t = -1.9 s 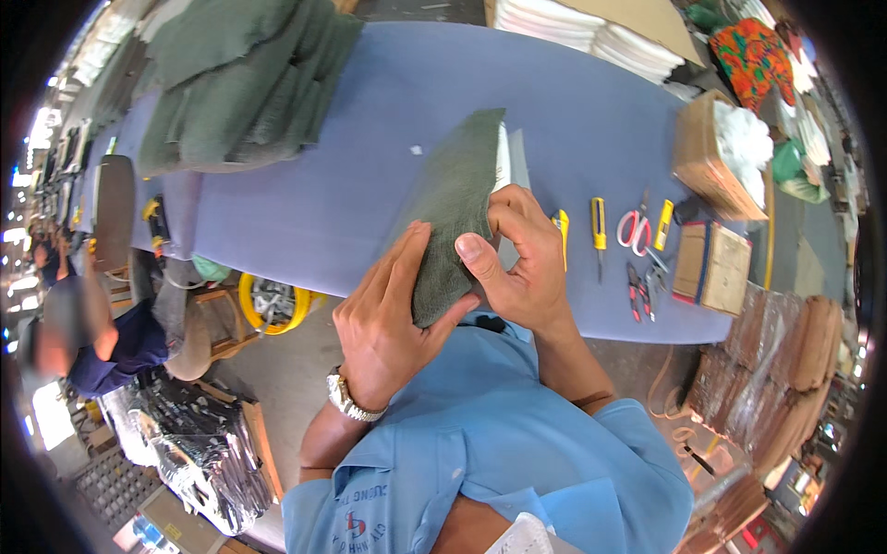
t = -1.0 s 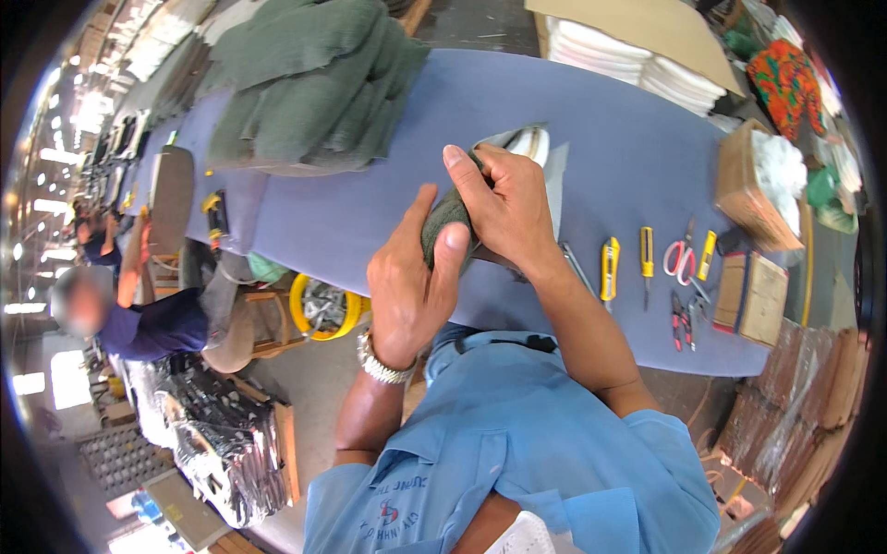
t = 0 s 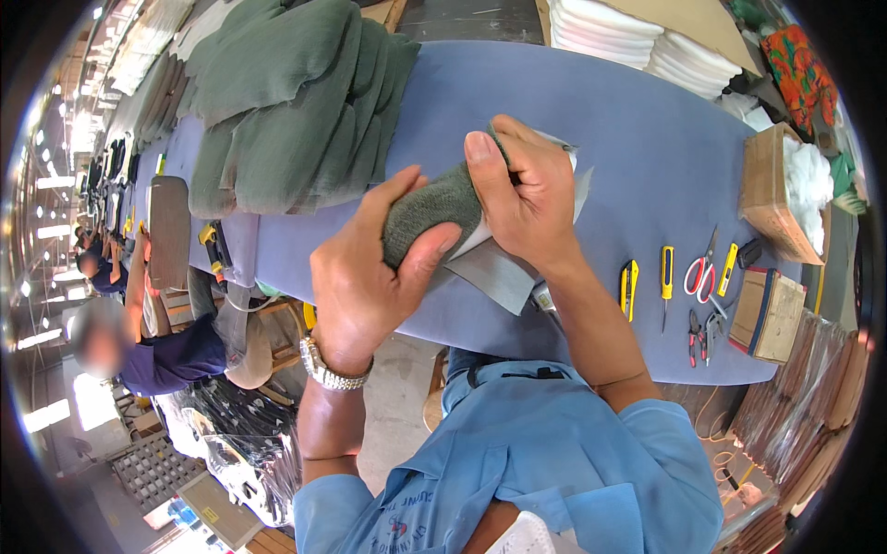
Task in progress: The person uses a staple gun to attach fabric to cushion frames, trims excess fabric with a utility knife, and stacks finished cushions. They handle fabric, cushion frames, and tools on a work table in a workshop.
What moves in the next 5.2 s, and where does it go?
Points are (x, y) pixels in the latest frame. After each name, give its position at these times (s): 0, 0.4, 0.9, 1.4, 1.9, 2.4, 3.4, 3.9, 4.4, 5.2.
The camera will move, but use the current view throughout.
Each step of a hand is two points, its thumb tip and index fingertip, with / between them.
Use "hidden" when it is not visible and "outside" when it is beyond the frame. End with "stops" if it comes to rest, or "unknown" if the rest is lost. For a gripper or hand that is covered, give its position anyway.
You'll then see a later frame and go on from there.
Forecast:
green fabric-covered cushion: (478, 215) (484, 193) (530, 212) (463, 268) (429, 277) (428, 280) (515, 318) (528, 314) (469, 344) (486, 329)
silver pneumatic staple gun: (545, 299) (545, 299) (545, 299) (545, 299) (545, 299) (577, 298) (604, 319) stops
left hand: (457, 234)/(408, 175) (390, 248)/(344, 200) (524, 233)/(511, 170) (519, 327)/(534, 272) (414, 253)/(455, 269) (421, 304)/(402, 243) (490, 250)/(492, 220) (512, 335)/(517, 287) (370, 106)/(443, 123) (489, 232)/(483, 248)
right hand: (462, 143)/(495, 180) (527, 109)/(536, 161) (601, 170)/(577, 199) (380, 217)/(404, 214) (463, 319)/(470, 310) (564, 312)/(584, 296) (536, 240)/(550, 203) (543, 279)/(546, 266) (487, 358)/(485, 343) (512, 277)/(513, 279)

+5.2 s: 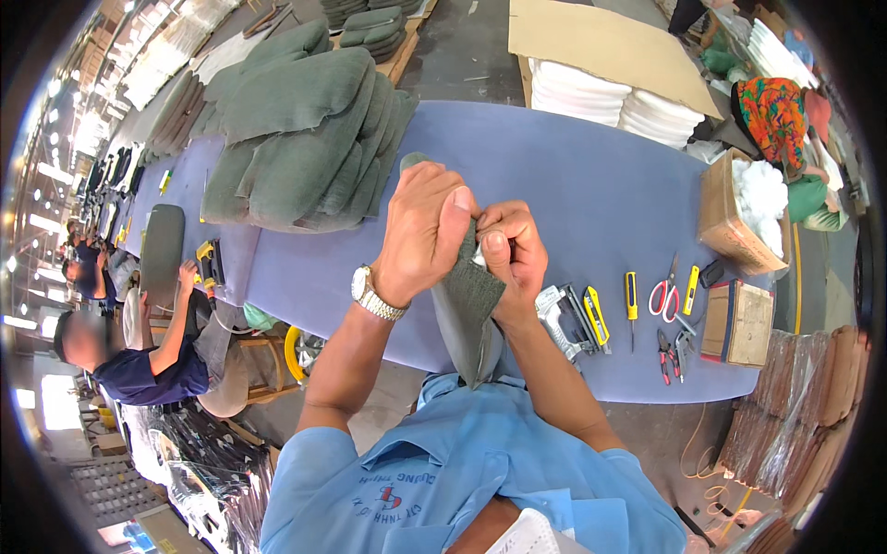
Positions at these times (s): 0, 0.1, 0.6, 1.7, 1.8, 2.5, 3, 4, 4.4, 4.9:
green fabric-covered cushion: (464, 284) (463, 277) (473, 252) (493, 270) (488, 267) (472, 264) (471, 237) (479, 229) (481, 225) (501, 241)
left hand: (466, 197)/(462, 220) (478, 189)/(465, 211) (496, 287)/(452, 224) (482, 218)/(477, 213) (483, 208)/(474, 198) (461, 167)/(462, 170) (460, 168)/(467, 167) (469, 160)/(485, 154) (491, 166)/(499, 155) (513, 180)/(507, 149)
right hand: (484, 238)/(484, 247) (490, 225)/(492, 232) (501, 175)/(500, 179) (497, 156)/(492, 160) (492, 155)/(487, 158) (476, 155)/(470, 163) (485, 154)/(473, 164) (503, 172)/(492, 192) (508, 178)/(495, 195) (555, 275)/(560, 259)

